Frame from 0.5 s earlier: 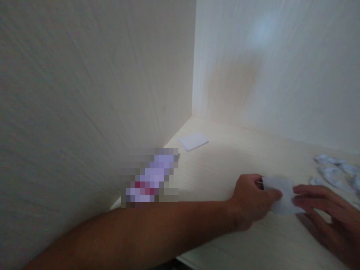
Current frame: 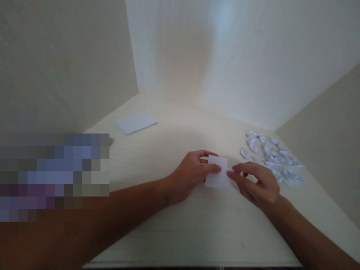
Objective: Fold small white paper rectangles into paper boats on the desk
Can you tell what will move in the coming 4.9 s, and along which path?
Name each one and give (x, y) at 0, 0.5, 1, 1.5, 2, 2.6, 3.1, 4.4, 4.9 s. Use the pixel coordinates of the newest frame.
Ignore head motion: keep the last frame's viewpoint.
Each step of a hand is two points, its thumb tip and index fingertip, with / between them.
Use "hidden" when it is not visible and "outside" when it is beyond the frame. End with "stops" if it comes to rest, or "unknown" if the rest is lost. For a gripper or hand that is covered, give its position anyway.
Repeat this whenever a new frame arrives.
small white paper sheet: (218, 173) (214, 173) (214, 170) (226, 168) (227, 165) (230, 158) (222, 159) (216, 153) (221, 155)
left hand: (224, 170)/(220, 160) (219, 168)/(219, 154) (223, 153)/(219, 152) (226, 171)/(228, 173) (221, 166)/(225, 168) (218, 165)/(227, 150) (214, 162)/(222, 164) (216, 161)/(225, 159) (219, 162)/(220, 146)
right hand: (232, 174)/(230, 174) (225, 185)/(226, 180) (230, 174)/(226, 175) (228, 171)/(227, 172) (232, 167)/(229, 172) (241, 164)/(238, 165) (233, 154)/(224, 164) (222, 162)/(221, 163) (227, 161)/(228, 164)

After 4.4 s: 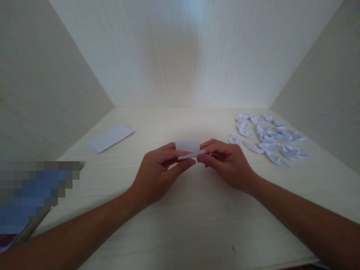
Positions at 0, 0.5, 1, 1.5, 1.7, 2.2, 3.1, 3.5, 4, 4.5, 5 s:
small white paper sheet: (190, 151) (193, 152) (193, 153) (192, 154) (191, 152) (193, 160) (193, 167) (193, 165) stops
left hand: (192, 160)/(200, 156) (192, 160)/(189, 142) (194, 160)/(192, 149) (194, 158)/(192, 149) (192, 155)/(188, 147) (194, 162)/(199, 154) (193, 158)/(194, 155) (192, 158)/(192, 152) (192, 158)/(193, 156) (191, 158)/(192, 158) (190, 157)/(192, 160)
right hand: (198, 159)/(198, 160) (200, 157)/(203, 161) (199, 158)/(205, 161) (199, 158)/(206, 154) (198, 160)/(202, 158) (197, 163)/(199, 164) (199, 160)/(202, 154) (200, 160)/(204, 154) (200, 160)/(205, 153) (201, 160)/(204, 155) (202, 160)/(204, 157)

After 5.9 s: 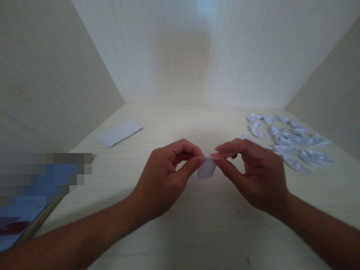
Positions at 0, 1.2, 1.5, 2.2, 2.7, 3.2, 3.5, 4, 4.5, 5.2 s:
small white paper sheet: (206, 168) (207, 169) (206, 169) (195, 153) (206, 161) (209, 159) (209, 158) (208, 160) (208, 156) (210, 153)
left hand: (204, 158)/(204, 163) (204, 158)/(205, 165) (204, 157)/(203, 166) (192, 143)/(191, 148) (201, 156)/(200, 158) (206, 159)/(203, 155) (208, 161)/(212, 161) (207, 159)/(201, 149) (204, 162)/(210, 150) (208, 164)/(211, 145)
right hand: (215, 160)/(216, 152) (207, 163)/(209, 164) (207, 164)/(204, 161) (206, 172)/(202, 170) (206, 165)/(210, 171) (208, 166)/(210, 172) (208, 167)/(210, 173) (213, 159)/(213, 157) (213, 158)/(211, 151) (212, 166)/(210, 148)

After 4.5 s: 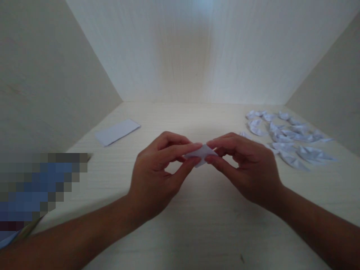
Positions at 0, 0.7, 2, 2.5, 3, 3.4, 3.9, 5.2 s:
small white paper sheet: (202, 154) (204, 152) (200, 157) (201, 157) (203, 164) (205, 158) (203, 164) (199, 163)
left hand: (199, 160)/(204, 148) (202, 163)/(204, 143) (198, 152)/(190, 153) (199, 151)/(192, 155) (202, 154)/(199, 159) (203, 160)/(193, 160) (204, 159)/(201, 156) (199, 157)/(199, 158)
right hand: (208, 157)/(205, 150) (206, 164)/(203, 146) (204, 167)/(211, 163) (205, 167)/(214, 166) (205, 182)/(214, 173) (207, 167)/(210, 148) (206, 164)/(211, 143) (204, 159)/(207, 166)

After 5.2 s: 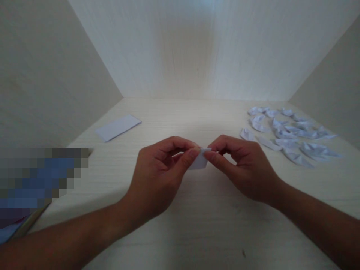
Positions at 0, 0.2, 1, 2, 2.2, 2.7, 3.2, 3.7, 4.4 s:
small white paper sheet: (200, 158) (204, 164) (191, 156) (206, 158) (206, 160) (205, 170) (207, 164) (197, 164) (187, 179)
left hand: (201, 152)/(200, 153) (207, 156)/(206, 160) (191, 142)/(191, 149) (203, 146)/(211, 153) (206, 149)/(211, 155) (209, 153)/(214, 156) (207, 155)/(205, 153) (201, 165)/(201, 158) (187, 173)/(182, 178)
right hand: (206, 154)/(209, 162) (206, 161)/(210, 168) (200, 175)/(204, 173) (206, 162)/(212, 168) (206, 164)/(210, 170) (207, 174)/(212, 180) (210, 167)/(214, 171) (203, 177)/(199, 160) (203, 197)/(195, 181)

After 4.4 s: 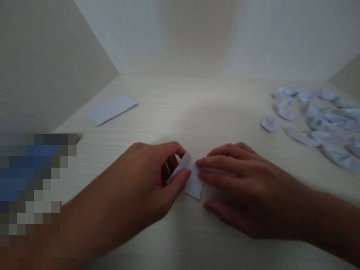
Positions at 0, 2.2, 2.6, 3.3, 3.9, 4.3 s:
small white paper sheet: (190, 177) (191, 185) stops
right hand: (210, 202)/(200, 180) (202, 194)/(193, 187) (202, 194)/(194, 186) (202, 192)/(192, 191) stops

